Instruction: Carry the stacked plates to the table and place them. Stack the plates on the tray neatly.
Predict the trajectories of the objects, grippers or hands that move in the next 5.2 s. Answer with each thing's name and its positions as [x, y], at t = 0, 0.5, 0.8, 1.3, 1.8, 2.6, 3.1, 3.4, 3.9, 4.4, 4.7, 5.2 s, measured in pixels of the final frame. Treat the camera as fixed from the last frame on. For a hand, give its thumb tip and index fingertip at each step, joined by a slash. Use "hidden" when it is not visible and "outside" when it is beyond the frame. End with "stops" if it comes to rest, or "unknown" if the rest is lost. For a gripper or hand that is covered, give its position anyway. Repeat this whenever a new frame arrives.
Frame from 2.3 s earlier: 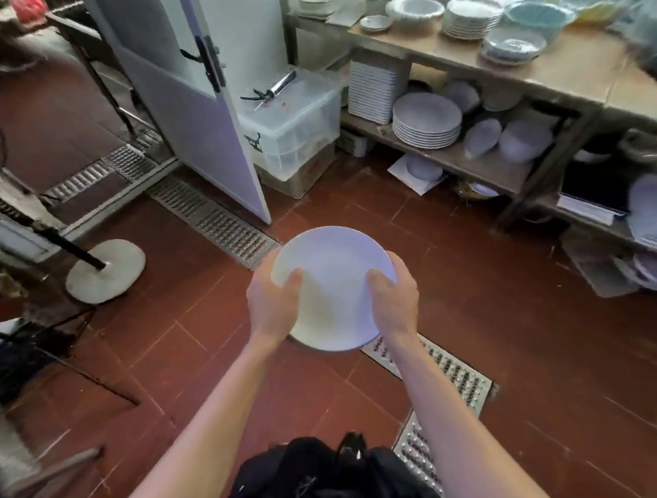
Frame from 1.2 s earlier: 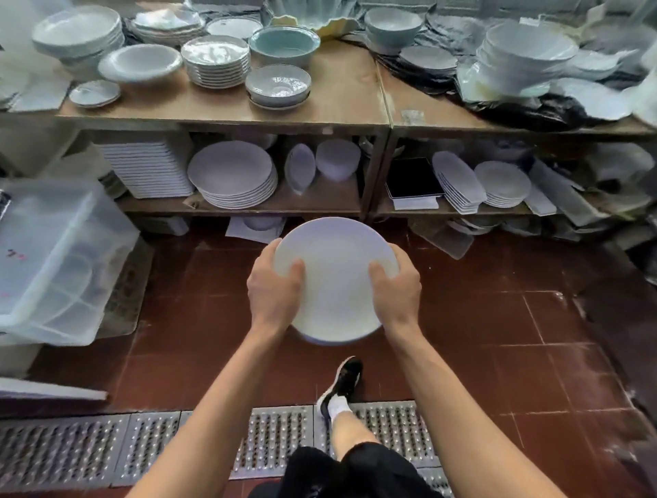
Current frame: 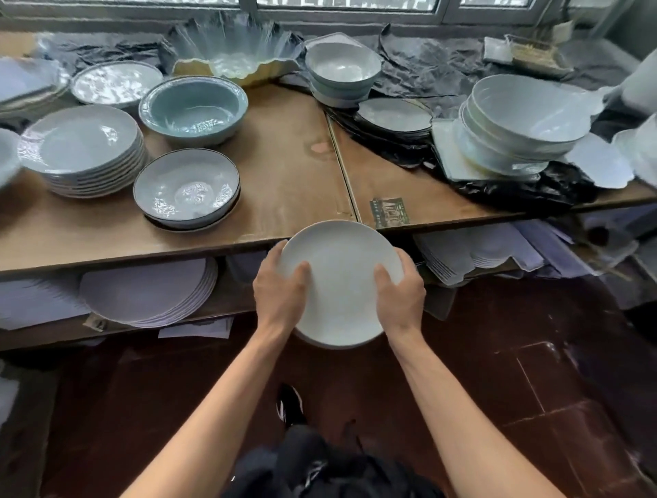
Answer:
stack of small white plates: [340, 284] [321, 206] [323, 178] [317, 170] [313, 175] [313, 173] [311, 171] [311, 171] [311, 171] hidden hidden hidden
left hand: [304, 264]/[292, 241] [289, 195]/[284, 180] [296, 164]/[284, 155] [292, 164]/[281, 158] [290, 169]/[280, 161] [290, 165]/[283, 156] [323, 148]/[326, 146] [371, 165]/[373, 166] [464, 237]/[465, 235] [627, 444]/[618, 442] outside outside
right hand: [381, 267]/[379, 253] [355, 195]/[356, 180] [352, 168]/[357, 157] [340, 160]/[344, 153] [334, 167]/[341, 162] [335, 165]/[339, 159] [357, 174]/[361, 170] [398, 182]/[403, 180] [494, 276]/[503, 272] outside outside outside

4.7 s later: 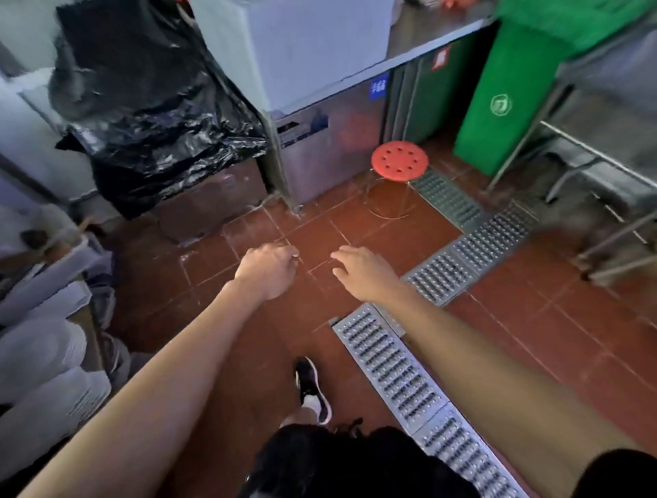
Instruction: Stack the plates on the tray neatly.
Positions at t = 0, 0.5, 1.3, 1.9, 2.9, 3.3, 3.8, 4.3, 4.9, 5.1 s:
left hand: [294, 259]/[298, 254] [438, 199]/[441, 195] outside outside outside outside outside outside outside outside
right hand: [336, 269]/[334, 255] [499, 229]/[495, 219] outside outside outside outside outside outside outside outside

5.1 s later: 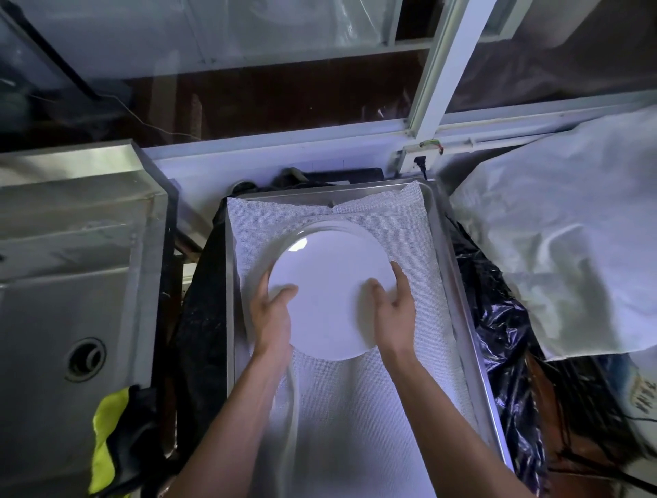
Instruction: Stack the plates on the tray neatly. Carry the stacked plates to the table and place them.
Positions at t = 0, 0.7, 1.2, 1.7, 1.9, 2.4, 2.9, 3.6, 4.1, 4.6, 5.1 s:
stack of small white plates: [332, 294] [338, 318] [344, 327] [348, 329] [349, 332] [347, 344] [352, 385] outside outside hidden hidden
left hand: [297, 291]/[285, 265] [300, 316]/[293, 286] [307, 327]/[297, 293] [313, 325]/[298, 291] [312, 333]/[301, 295] [301, 346]/[288, 304] [300, 373]/[281, 331] outside/[525, 480] outside unknown
right hand: [374, 279]/[393, 260] [382, 309]/[403, 291] [388, 319]/[408, 302] [393, 324]/[410, 307] [395, 324]/[416, 302] [400, 334]/[418, 313] [412, 386]/[430, 363] outside unknown

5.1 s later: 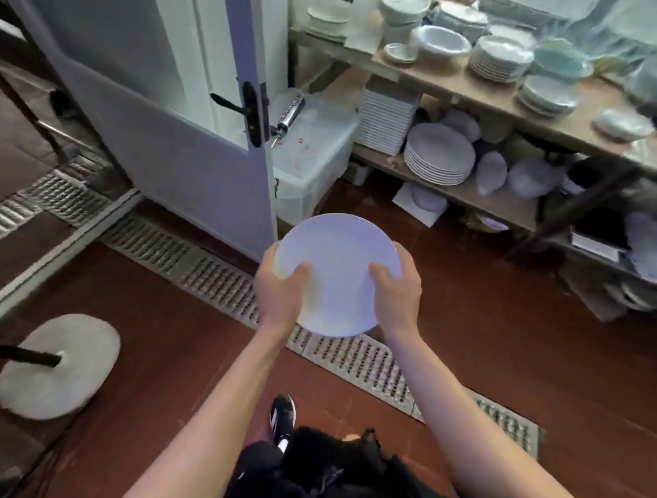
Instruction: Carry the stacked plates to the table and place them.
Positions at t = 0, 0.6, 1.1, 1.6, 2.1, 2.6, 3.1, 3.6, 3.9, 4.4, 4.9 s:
stack of small white plates: [337, 274] [488, 243] [576, 215] [606, 160] [641, 145] [655, 128] [646, 113] [635, 115] [632, 116] [631, 118] [628, 119]
left hand: [304, 266]/[292, 243] [475, 220]/[467, 200] [564, 194]/[561, 178] [594, 142]/[593, 130] [636, 126]/[632, 117] [647, 112]/[648, 103] [639, 99]/[632, 93] [627, 102]/[620, 96] [625, 103]/[618, 96] [625, 103]/[619, 97] [622, 104]/[611, 99]
right hand: [376, 267]/[391, 242] [525, 252]/[542, 248] [615, 224]/[632, 224] [639, 165]/[656, 164] outside outside outside outside [656, 113]/outside [654, 117]/outside [651, 117]/[656, 119]

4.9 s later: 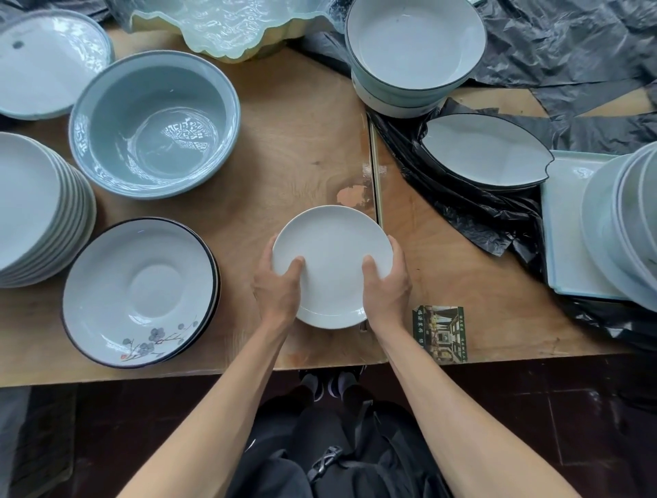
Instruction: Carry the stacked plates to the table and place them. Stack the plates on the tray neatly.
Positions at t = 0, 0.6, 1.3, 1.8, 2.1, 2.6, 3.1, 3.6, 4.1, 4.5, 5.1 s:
left hand: [298, 257]/[282, 234] [302, 257]/[289, 236] [377, 254]/[383, 239] [529, 463]/[539, 446] outside outside outside outside unknown
right hand: [370, 257]/[390, 236] [368, 257]/[383, 237] [421, 286]/[429, 265] outside outside outside outside outside unknown

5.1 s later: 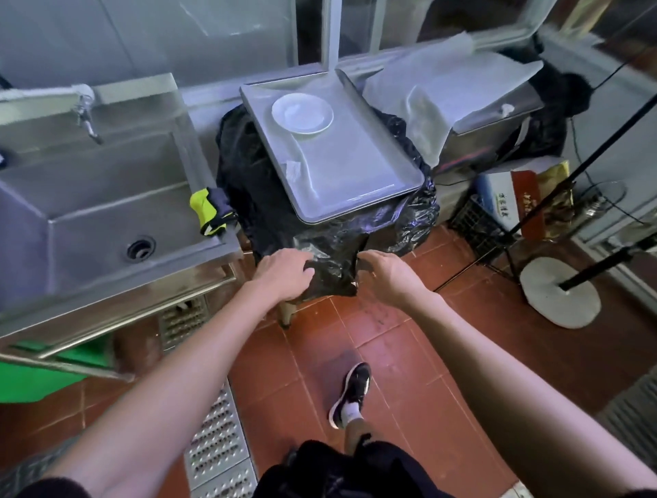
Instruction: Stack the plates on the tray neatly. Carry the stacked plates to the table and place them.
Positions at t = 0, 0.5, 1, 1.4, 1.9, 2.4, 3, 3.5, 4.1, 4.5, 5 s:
small white plate: [303, 113] [303, 113] [303, 113] [303, 113] [304, 114] [305, 122] [311, 116] [341, 127] [466, 162] [604, 218] outside
left hand: [312, 267]/[312, 256] [321, 191]/[320, 185] [300, 135]/[297, 131] [285, 121]/[281, 118] [279, 121]/[282, 116] [285, 121]/[276, 119] [291, 109]/[282, 99] [319, 115]/[318, 110] [448, 144]/[451, 133] [581, 192]/[592, 181] outside
right hand: [364, 272]/[361, 258] [369, 187]/[367, 177] [341, 145]/[340, 140] [334, 125]/[334, 118] [328, 111]/[327, 106] [324, 110]/[331, 112] [331, 103]/[334, 100] [365, 118]/[366, 115] [498, 166]/[504, 158] [647, 229]/outside outside

